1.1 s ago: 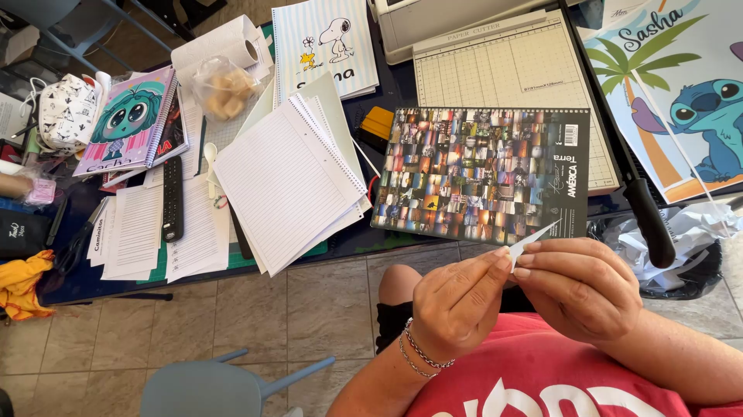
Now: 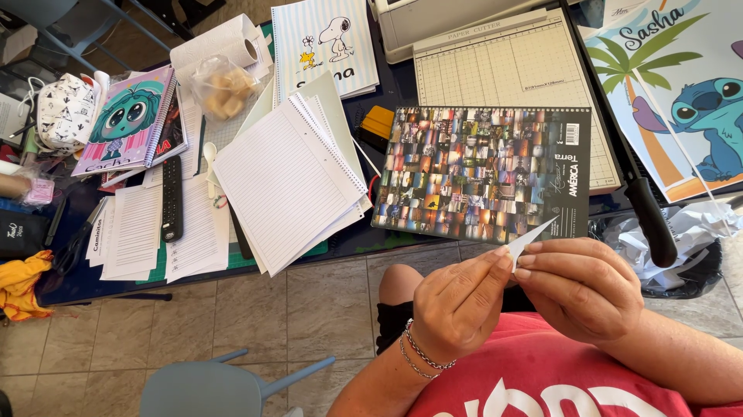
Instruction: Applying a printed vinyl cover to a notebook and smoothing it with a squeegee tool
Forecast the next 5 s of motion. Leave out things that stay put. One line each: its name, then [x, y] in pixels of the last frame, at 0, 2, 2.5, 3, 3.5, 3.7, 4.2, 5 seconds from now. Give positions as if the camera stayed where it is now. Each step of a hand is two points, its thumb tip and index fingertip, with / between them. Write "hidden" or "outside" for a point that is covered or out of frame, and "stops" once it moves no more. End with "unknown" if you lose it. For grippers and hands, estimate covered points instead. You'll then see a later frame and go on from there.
white adhesive vinyl strip: [525, 243] hidden hidden [667, 79] [516, 117] [500, 140] [479, 132] [494, 146]
cream backing paper strip: hidden [233, 169] [257, 165] stops
left hand: [502, 273]/[508, 260] [154, 142]/[129, 140] [411, 146]/[400, 130] [414, 57]/[431, 65] [403, 122]/[402, 125] [397, 144]/[396, 146] [372, 140]/[372, 136] [393, 141]/[391, 142]

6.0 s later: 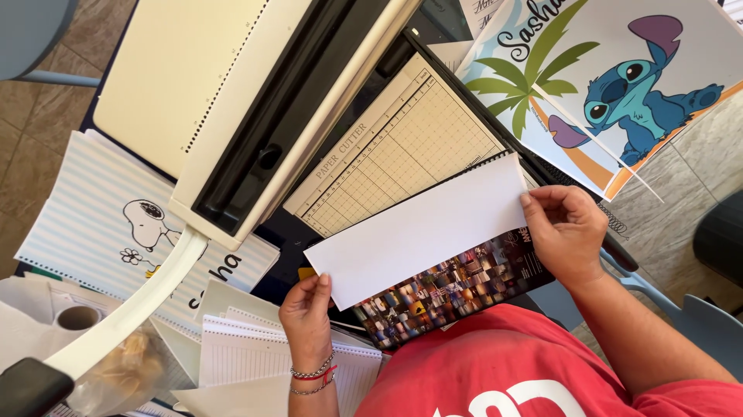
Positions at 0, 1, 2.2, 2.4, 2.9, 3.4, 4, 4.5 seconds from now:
white adhesive vinyl strip: [418, 231] [432, 229] [435, 224] stops
right hand: [527, 196]/[534, 195] [535, 191]/[542, 187] [543, 190]/[549, 190] stops

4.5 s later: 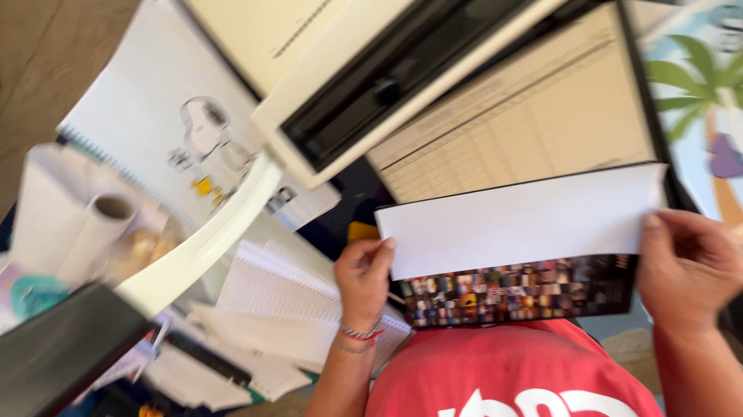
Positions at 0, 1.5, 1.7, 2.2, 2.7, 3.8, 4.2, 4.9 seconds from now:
white adhesive vinyl strip: [519, 220] [502, 219] [503, 219] [514, 221] [517, 219] [515, 218] [506, 220] [506, 222]
right hand: [654, 214]/[662, 213] [652, 211]/[652, 210] [652, 211]/[651, 209] [650, 209]/[654, 207] [650, 211]/[653, 208] [644, 210]/[651, 204] [644, 210]/[633, 181] [558, 235]/[573, 182]

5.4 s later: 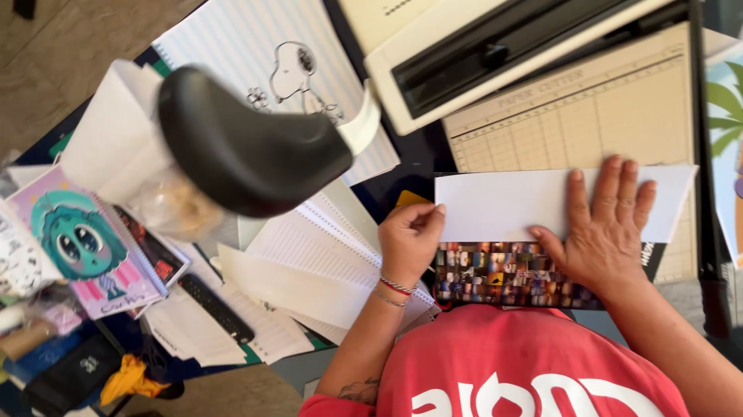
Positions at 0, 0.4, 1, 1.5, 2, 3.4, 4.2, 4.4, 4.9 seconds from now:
white adhesive vinyl strip: [557, 206] [553, 205] [558, 207] [560, 199] [542, 201] [598, 223] [590, 218] [601, 232] [603, 227]
photo collage notebook cover: [534, 257] [534, 257] [534, 257] [546, 248] [534, 246] [534, 258] [542, 258] [534, 267] [538, 271]
left hand: [441, 207]/[437, 210] [437, 211]/[424, 202] [441, 183]/[421, 164] [440, 178]/[434, 167] [436, 179]/[425, 168] [589, 200]/[615, 149] [537, 195]/[506, 124] [552, 200]/[561, 151] [535, 193]/[532, 150]
right hand: [531, 232]/[578, 169] [528, 232]/[574, 170] [531, 234]/[578, 168] [453, 222]/[453, 179] [604, 213]/[646, 161] [603, 267]/[663, 228] [605, 267]/[661, 222] [567, 231]/[578, 189] [542, 218]/[560, 171]

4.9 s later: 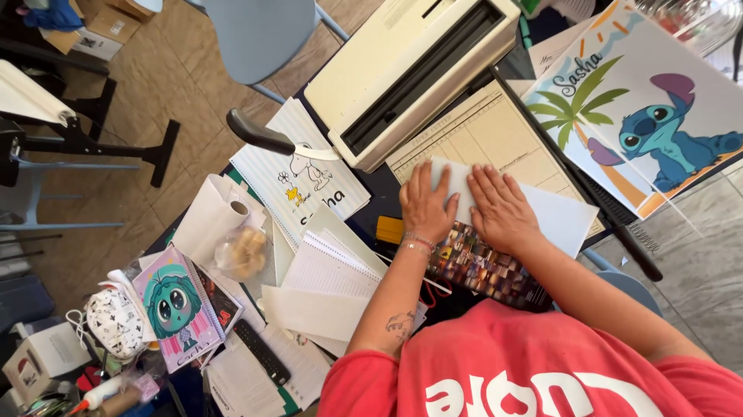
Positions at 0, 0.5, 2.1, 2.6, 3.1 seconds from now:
white adhesive vinyl strip: [511, 205] [511, 207] [454, 193] [426, 188] hidden
photo collage notebook cover: [488, 255] [490, 259] [484, 243] [462, 227] hidden
Stitch printed vinyl sheet: [633, 112] [633, 112] [633, 112] [619, 126] hidden
left hand: [457, 193]/[442, 165] [461, 193]/[432, 159] [411, 242]/[402, 227] [399, 248]/[396, 239] unknown
right hand: [471, 211]/[469, 176] [471, 211]/[470, 176] [603, 231]/[613, 201] [726, 148]/outside unknown

